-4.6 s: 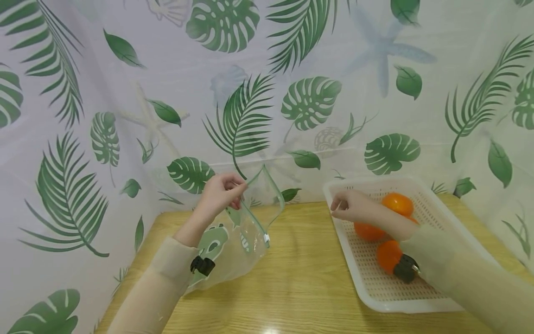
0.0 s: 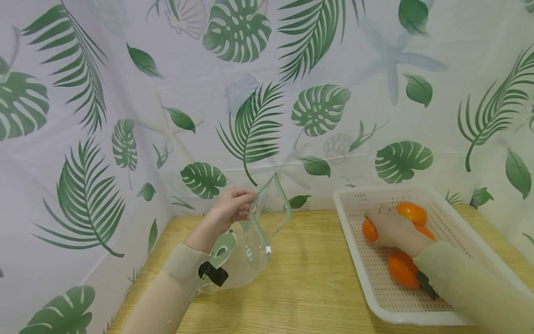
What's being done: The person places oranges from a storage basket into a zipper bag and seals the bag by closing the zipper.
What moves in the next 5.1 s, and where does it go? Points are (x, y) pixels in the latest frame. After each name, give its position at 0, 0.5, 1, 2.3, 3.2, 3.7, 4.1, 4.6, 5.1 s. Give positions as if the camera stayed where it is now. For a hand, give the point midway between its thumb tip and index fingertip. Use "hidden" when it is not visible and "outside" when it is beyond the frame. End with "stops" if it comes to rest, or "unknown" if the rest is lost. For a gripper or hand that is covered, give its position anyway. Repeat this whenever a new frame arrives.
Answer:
clear zipper bag with green trim: (245, 247) (246, 245) (248, 245) (253, 245) (253, 243) (255, 243) stops
orange: hidden hidden (377, 222) (363, 207) (341, 198) (325, 196) (315, 195) (303, 199) (295, 205)
left hand: (267, 195) (266, 193) (268, 192) (273, 192) (275, 191) (277, 191) stops

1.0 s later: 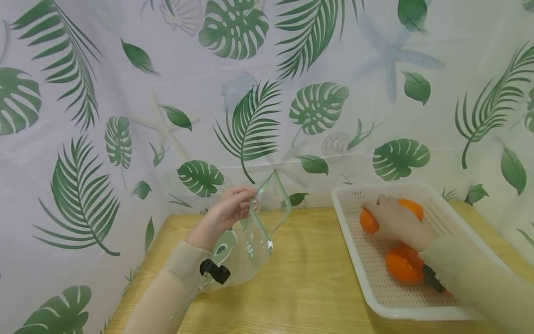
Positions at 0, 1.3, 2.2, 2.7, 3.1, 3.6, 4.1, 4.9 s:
clear zipper bag with green trim: (246, 244) (250, 244) (251, 242) (253, 243) (254, 243) (255, 243) stops
orange: (375, 220) (360, 205) (339, 197) (323, 195) (313, 194) (301, 198) (293, 204) (277, 241)
left hand: (266, 191) (271, 191) (272, 189) stops
right hand: (367, 214) (355, 204) (336, 197) (323, 197) (313, 195) (302, 199) (295, 206) (294, 206)

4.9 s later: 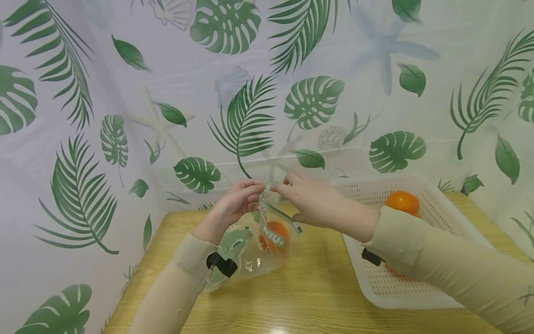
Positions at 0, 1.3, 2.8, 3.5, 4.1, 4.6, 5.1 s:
orange: (274, 237) (237, 246) (234, 247) (236, 248) stops
right hand: (290, 202) (308, 205) (334, 203) (348, 199) (364, 197) (373, 197) (379, 199)

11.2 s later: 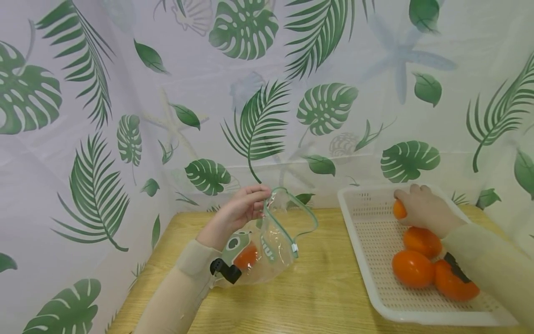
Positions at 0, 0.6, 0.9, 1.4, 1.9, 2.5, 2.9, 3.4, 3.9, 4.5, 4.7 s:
orange: (407, 209) (402, 209) (401, 210) (403, 212) (397, 219) (390, 221) (387, 221) (381, 222) (378, 222) (370, 222) (367, 222)
right hand: (396, 207) (391, 209) (390, 210) (392, 212) (385, 219) (379, 219) (377, 219) (371, 221) (368, 220) (361, 222) (359, 222)

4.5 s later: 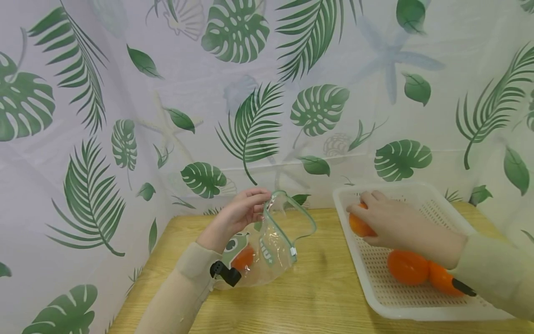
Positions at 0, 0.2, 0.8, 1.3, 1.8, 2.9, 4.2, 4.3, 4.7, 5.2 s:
orange: (364, 221) (361, 221) (353, 221) (343, 219) (327, 216) (311, 219) (258, 256) stops
right hand: (356, 221) (354, 221) (346, 221) (337, 219) (323, 214) (310, 221) (315, 223) (316, 223) (326, 224) (336, 224)

